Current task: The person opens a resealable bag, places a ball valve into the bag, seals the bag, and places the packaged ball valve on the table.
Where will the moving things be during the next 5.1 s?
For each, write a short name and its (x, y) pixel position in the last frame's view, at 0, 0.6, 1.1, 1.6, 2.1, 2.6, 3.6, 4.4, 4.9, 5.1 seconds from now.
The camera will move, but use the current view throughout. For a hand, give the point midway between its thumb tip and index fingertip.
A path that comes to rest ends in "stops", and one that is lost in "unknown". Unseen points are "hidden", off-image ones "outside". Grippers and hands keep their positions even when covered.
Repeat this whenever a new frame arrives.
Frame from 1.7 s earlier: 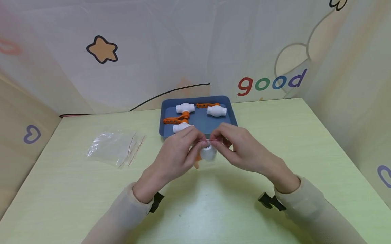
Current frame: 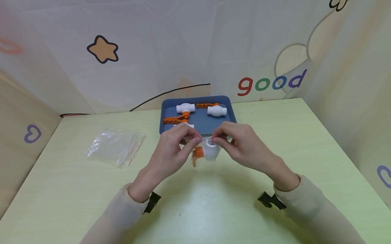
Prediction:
white and orange ball valve in clear bag: (206, 150) (207, 146) (207, 140) (207, 136) (210, 137) (217, 140) (254, 139) (270, 137) (278, 134) (280, 132)
left hand: (202, 139) (201, 136) (199, 132) (195, 132) (199, 134) (205, 139) (197, 154) (189, 157) (186, 157) (185, 156)
right hand: (214, 141) (216, 133) (216, 137) (210, 141) (212, 143) (219, 142) (254, 138) (270, 141) (279, 137) (281, 134)

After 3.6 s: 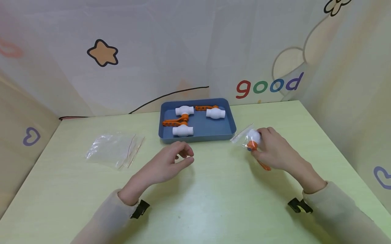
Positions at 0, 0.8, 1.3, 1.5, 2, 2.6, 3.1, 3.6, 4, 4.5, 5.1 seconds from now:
white and orange ball valve in clear bag: (252, 140) (268, 138) (275, 136) (277, 134) (284, 128) (285, 126) (289, 124) stops
left hand: (195, 156) (188, 159) (185, 158) (184, 158) (182, 158) (180, 157) (179, 157) (178, 157) (176, 156) (172, 153) (161, 144)
right hand: (252, 140) (269, 142) (277, 138) (279, 136) (283, 129) (285, 127) (287, 125) (286, 125) (283, 124) (272, 125) (258, 135)

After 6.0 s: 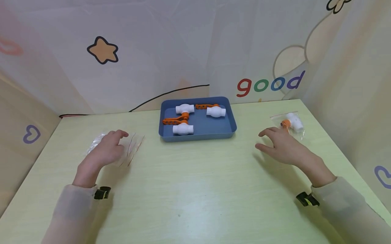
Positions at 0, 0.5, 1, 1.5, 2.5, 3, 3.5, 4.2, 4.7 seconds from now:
clear resealable bag: (118, 148) (119, 148) (123, 148) (124, 148) (132, 148) (144, 148) (159, 152) (179, 158) (186, 157)
left hand: (131, 139) (133, 143) (141, 145) (141, 148) (151, 145) (160, 146) (173, 151) (192, 158) (195, 156)
right hand: (255, 140) (255, 141) (254, 141) (252, 142) (242, 143) (231, 145) (219, 151) (202, 158) (205, 157)

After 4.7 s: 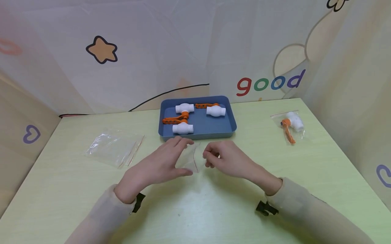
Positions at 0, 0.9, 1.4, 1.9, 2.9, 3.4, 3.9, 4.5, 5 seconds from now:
left hand: (194, 156) (191, 155) (192, 156) (186, 159) (191, 159) (193, 157) (190, 156) stops
right hand: (205, 156) (204, 157) (200, 156) (198, 157) (199, 159) (198, 159) (200, 158) (204, 138) (199, 130)

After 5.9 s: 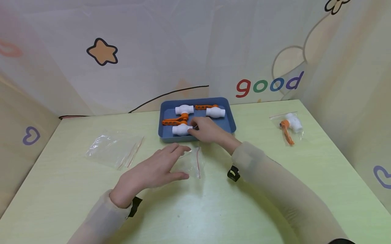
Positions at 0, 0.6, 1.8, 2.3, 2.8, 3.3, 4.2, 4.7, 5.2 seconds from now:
clear resealable bag: (186, 163) (186, 163) (184, 160) (184, 156) (181, 149) (176, 146) (180, 149) (182, 151) (184, 152)
white ball valve with orange handle: (182, 128) (182, 128) (193, 123) (207, 118) (217, 120) (220, 126) (210, 139) (206, 141) (203, 143)
left hand: (192, 160) (192, 160) (189, 157) (190, 154) (187, 147) (182, 144) (187, 146) (190, 147) (191, 148)
right hand: (191, 128) (191, 129) (200, 121) (216, 118) (226, 118) (230, 123) (219, 134) (215, 135) (212, 138)

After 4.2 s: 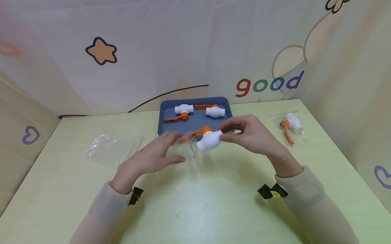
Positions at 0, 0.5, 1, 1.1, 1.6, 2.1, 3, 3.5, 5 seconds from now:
clear resealable bag: (180, 148) (182, 151) (183, 151) (184, 151) (184, 152) (185, 151) (190, 149) (188, 143) (192, 140)
white ball valve with orange handle: (209, 138) (206, 140) (202, 142) (201, 143) (198, 145) (194, 147) (193, 147) (190, 141) (192, 143)
left hand: (187, 145) (189, 146) (191, 148) (191, 148) (192, 148) (193, 148) (197, 147) (193, 141) (196, 140)
right hand: (219, 134) (215, 135) (211, 137) (211, 138) (208, 140) (206, 142) (204, 142) (206, 142) (204, 140)

